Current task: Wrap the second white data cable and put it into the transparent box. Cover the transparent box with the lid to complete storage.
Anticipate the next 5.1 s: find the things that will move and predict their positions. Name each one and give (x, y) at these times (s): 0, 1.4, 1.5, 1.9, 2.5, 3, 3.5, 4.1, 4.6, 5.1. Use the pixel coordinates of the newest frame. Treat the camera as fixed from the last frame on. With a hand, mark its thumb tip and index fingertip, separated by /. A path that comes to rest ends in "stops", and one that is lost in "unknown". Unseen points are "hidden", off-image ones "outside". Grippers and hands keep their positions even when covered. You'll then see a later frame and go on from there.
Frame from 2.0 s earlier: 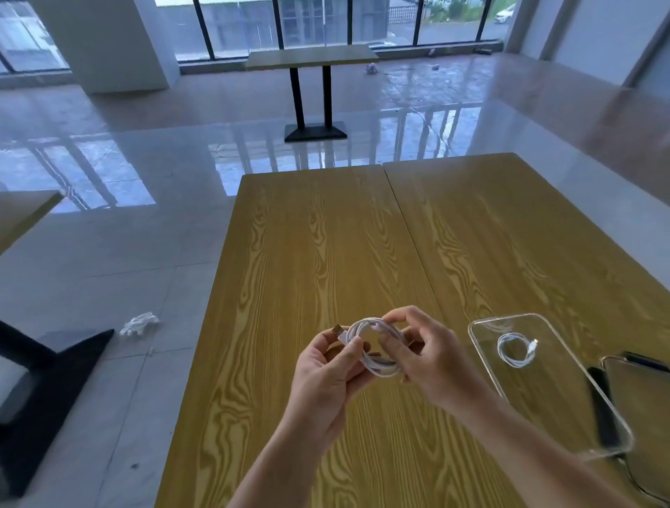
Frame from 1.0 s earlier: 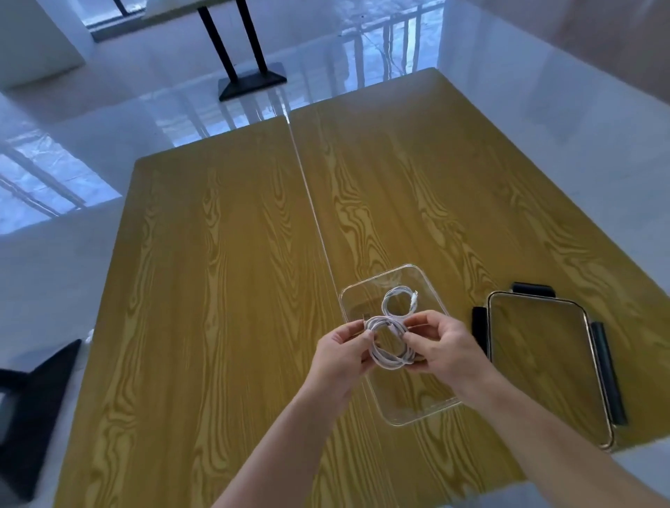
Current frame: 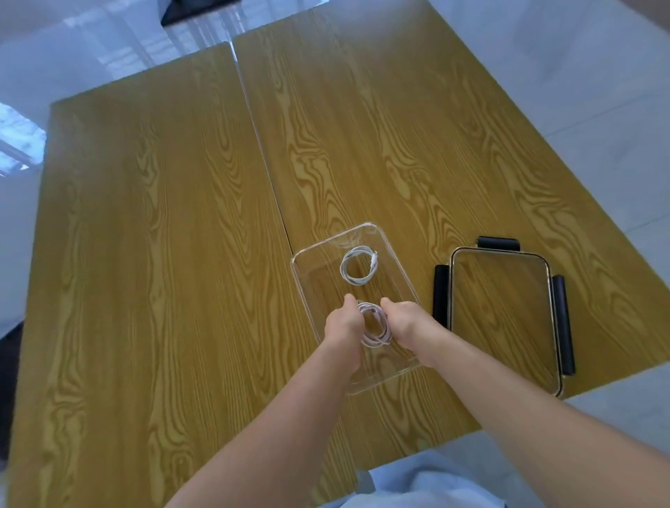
coiled white data cable: (372, 325) (365, 338) stops
transparent lid with black latches: (504, 317) (504, 317) (504, 317) (504, 317) (498, 321) (496, 323) (529, 305) (457, 268) (373, 285) (367, 301)
left hand: (350, 299)/(364, 316) (368, 278)/(377, 289) (386, 271)/(394, 280) (467, 259)/(465, 264) (454, 278)/(438, 262) (439, 288)/(445, 285) (459, 264)/(460, 260) (390, 237)/(383, 227) (302, 275)/(299, 266) (299, 299)/(291, 289)
right hand: (386, 298)/(374, 318) (453, 282)/(435, 289) (489, 286)/(469, 291) (593, 308)/(579, 314) (561, 334)/(562, 330) (565, 337)/(563, 335) (615, 306)/(617, 309) (531, 252)/(531, 250) (430, 258)/(427, 256) (420, 275)/(415, 275)

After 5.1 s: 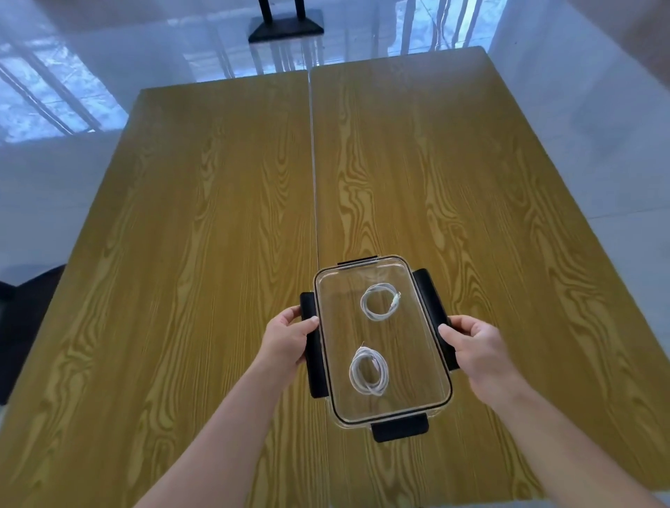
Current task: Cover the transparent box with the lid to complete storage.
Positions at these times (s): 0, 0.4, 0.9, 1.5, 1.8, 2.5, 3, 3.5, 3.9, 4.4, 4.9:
left hand: (317, 319)/(311, 308) (317, 326)/(318, 315) (316, 324)/(318, 315) (317, 325)/(319, 318) (318, 326)/(318, 320) (329, 325)/(319, 319) (330, 326)/(319, 320) (322, 296)/(304, 283) (362, 252)/(358, 264) (371, 259)/(373, 261) (377, 257)/(370, 258)
right hand: (439, 327)/(434, 325) (440, 339)/(434, 337) (437, 335)/(434, 330) (440, 339)/(436, 337) (438, 340)/(434, 340) (434, 332)/(434, 333) (429, 338)/(428, 335) (432, 336)/(435, 320) (440, 381)/(443, 377) (404, 417)/(400, 427) (402, 424)/(398, 427)

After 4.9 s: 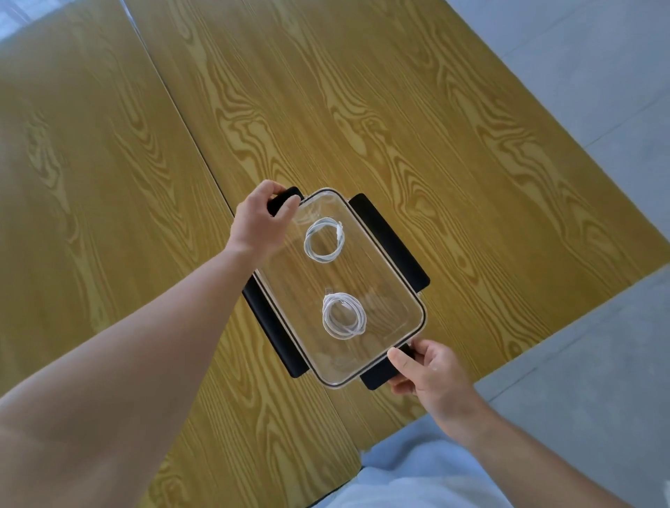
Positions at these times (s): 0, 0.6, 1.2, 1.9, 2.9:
left hand: (295, 196)/(289, 200) (294, 189)/(288, 222) (273, 265)/(249, 238) (295, 329)/(270, 303) (269, 306)/(260, 293)
right hand: (389, 353)/(386, 357) (386, 348)/(382, 374) (442, 303)/(436, 315) (399, 273)/(390, 245) (390, 255)/(383, 238)

